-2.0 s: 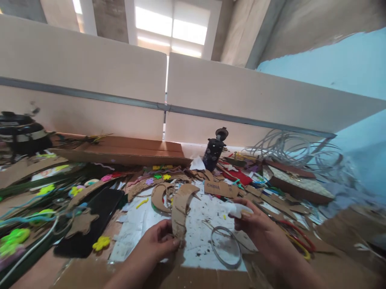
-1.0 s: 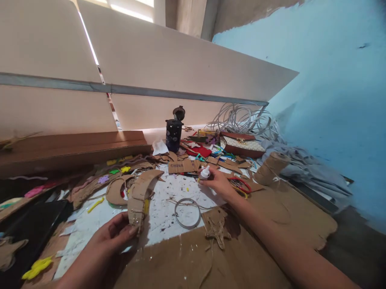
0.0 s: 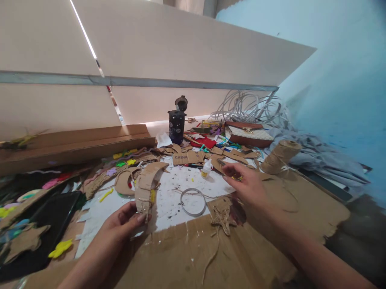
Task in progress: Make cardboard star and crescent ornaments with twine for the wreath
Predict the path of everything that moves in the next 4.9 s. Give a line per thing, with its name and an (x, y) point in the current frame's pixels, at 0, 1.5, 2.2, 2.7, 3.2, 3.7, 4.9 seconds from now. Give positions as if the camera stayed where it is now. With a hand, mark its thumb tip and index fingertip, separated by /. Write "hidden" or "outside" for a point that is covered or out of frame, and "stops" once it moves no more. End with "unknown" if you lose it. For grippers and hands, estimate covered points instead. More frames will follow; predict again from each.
large cardboard crescent with flowers: (145, 185) (145, 189) (145, 189) (143, 190) (140, 190) stops
twine-wrapped star with hanging string: (223, 218) (176, 219) (174, 206) (172, 209) (170, 212) (170, 218) hidden
right hand: (224, 177)/(222, 172) (164, 211)/(168, 206) (164, 200)/(170, 195) (156, 214)/(157, 204) (156, 206)/(161, 205) (157, 209)/(159, 206) (158, 215)/(157, 219)

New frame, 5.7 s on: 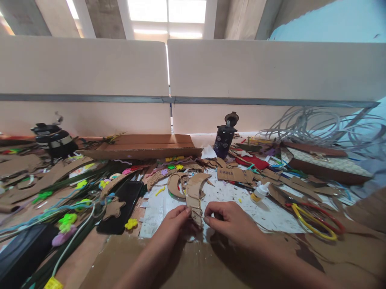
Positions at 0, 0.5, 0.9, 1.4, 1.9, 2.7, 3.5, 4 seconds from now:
left hand: (195, 207)/(197, 215) (197, 209)/(197, 217) (197, 213)/(196, 216) (199, 216)/(197, 220) (198, 215)/(197, 219) (200, 220)/(199, 221) stops

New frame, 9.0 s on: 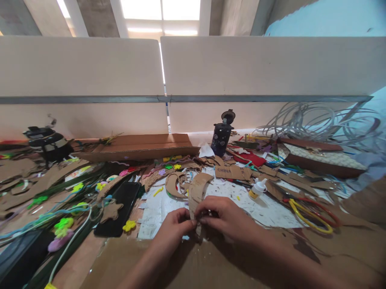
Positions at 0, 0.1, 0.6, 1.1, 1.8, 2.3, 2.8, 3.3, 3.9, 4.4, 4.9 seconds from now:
large cardboard crescent with flowers: (196, 192) (196, 192) (198, 192) (197, 192) (194, 202) (222, 199) (317, 288) (239, 240) (217, 224) (203, 220) (201, 220)
twine-wrapped star with hanging string: hidden hidden hidden hidden (209, 228) (188, 234) (214, 283) (219, 264) (214, 266) stops
left hand: (199, 226)/(198, 222) (200, 225)/(199, 222) (199, 229)/(198, 223) (201, 229)/(198, 223) (190, 225)/(194, 219) (201, 207)/(199, 206) (248, 265)/(240, 267) (200, 223)/(196, 222) (187, 224)/(197, 216) (184, 240)/(198, 222) (183, 245)/(199, 224)
right hand: (205, 221)/(196, 221) (207, 221)/(197, 221) (208, 223)/(199, 224) (207, 222)/(199, 222) (200, 196)/(189, 182) (233, 200)/(221, 175) outside/(290, 269) (242, 241)/(232, 232) (228, 226)/(215, 220) (209, 222)/(198, 217) (209, 223)/(200, 222)

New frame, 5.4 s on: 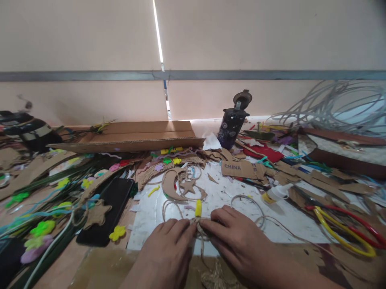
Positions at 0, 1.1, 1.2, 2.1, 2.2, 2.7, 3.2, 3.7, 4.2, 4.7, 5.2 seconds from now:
left hand: (180, 250)/(196, 227) (182, 251)/(195, 233) (181, 252)/(194, 235) (178, 244)/(196, 230) (176, 243)/(197, 224) (177, 247)/(197, 232) (174, 250)/(193, 230) (174, 248)/(193, 228) (175, 245)/(196, 227) (175, 249)/(192, 235) (178, 248)/(193, 238)
right hand: (214, 234)/(200, 231) (215, 233)/(201, 233) (215, 233)/(199, 231) (213, 234)/(199, 229) (214, 234)/(199, 230) (214, 238)/(201, 237) (217, 233)/(202, 226) (215, 233)/(199, 230) (213, 237)/(196, 231) (213, 239)/(202, 241) (215, 240)/(200, 239)

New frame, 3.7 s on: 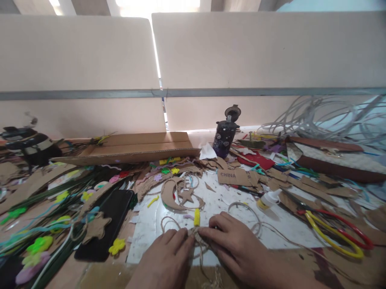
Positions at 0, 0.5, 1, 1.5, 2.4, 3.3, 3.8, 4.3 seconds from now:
large cardboard crescent with flowers: (200, 235) (200, 233) (200, 234) (201, 234) (201, 236) (201, 234) (223, 246) (285, 261)
twine-wrapped star with hanging string: (215, 283) (215, 283) (215, 283) (215, 283) (215, 283) (215, 283) (215, 283) (231, 262)
left hand: (175, 261)/(193, 239) (176, 257)/(195, 238) (175, 261)/(192, 246) (179, 260)/(193, 249) (181, 263)/(195, 255) (182, 263)/(196, 253) (175, 246)/(190, 226) (199, 242)/(204, 224)
right hand: (214, 242)/(199, 239) (212, 246)/(196, 240) (213, 248)/(202, 251) (214, 249)/(200, 249) (217, 245)/(200, 240) (214, 247)/(200, 247) (238, 256)/(221, 228) (261, 229)/(238, 202)

